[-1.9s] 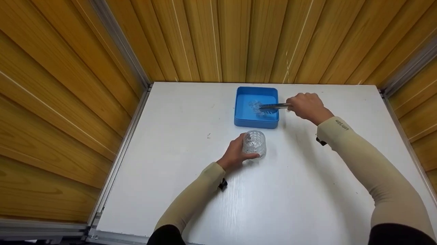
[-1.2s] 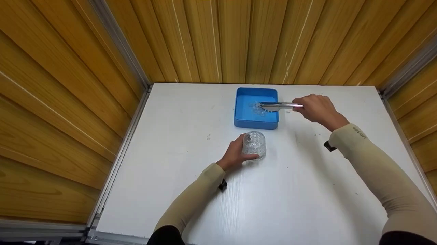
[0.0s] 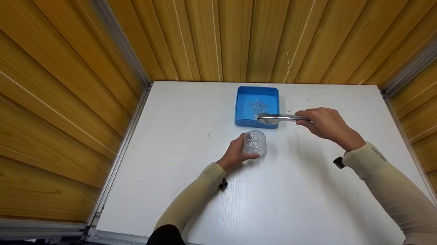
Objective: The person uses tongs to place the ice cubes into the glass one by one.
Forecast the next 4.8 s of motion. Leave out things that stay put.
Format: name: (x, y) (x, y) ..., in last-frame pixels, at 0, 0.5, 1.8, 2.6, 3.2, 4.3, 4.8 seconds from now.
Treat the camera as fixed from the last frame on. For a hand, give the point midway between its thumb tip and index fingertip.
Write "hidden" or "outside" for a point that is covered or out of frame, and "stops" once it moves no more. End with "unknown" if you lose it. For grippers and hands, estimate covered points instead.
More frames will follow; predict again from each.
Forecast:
metal tongs: (281, 118) (281, 125) (281, 127) (281, 127) (280, 122) (275, 106) (273, 105)
right hand: (301, 124) (302, 130) (299, 133) (299, 132) (298, 128) (290, 113) (288, 111)

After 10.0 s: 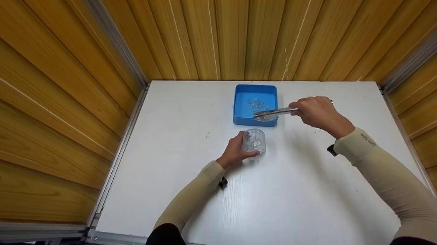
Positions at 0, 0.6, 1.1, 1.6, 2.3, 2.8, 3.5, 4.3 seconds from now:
metal tongs: (274, 113) (272, 123) (270, 125) (271, 126) (271, 126) (273, 113) (272, 99) (268, 101)
clear ice cube: (255, 115) (252, 129) (251, 131) hidden hidden hidden hidden hidden
right hand: (295, 116) (292, 126) (290, 128) (290, 129) (290, 129) (292, 116) (288, 104) (283, 103)

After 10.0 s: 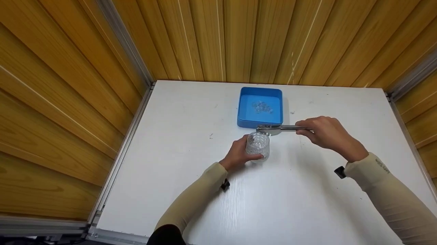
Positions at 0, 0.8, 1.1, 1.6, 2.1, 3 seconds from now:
metal tongs: (280, 129) (280, 131) (281, 131) (279, 121) (275, 110) (269, 104)
right hand: (301, 133) (300, 136) (300, 136) (298, 127) (291, 116) (285, 110)

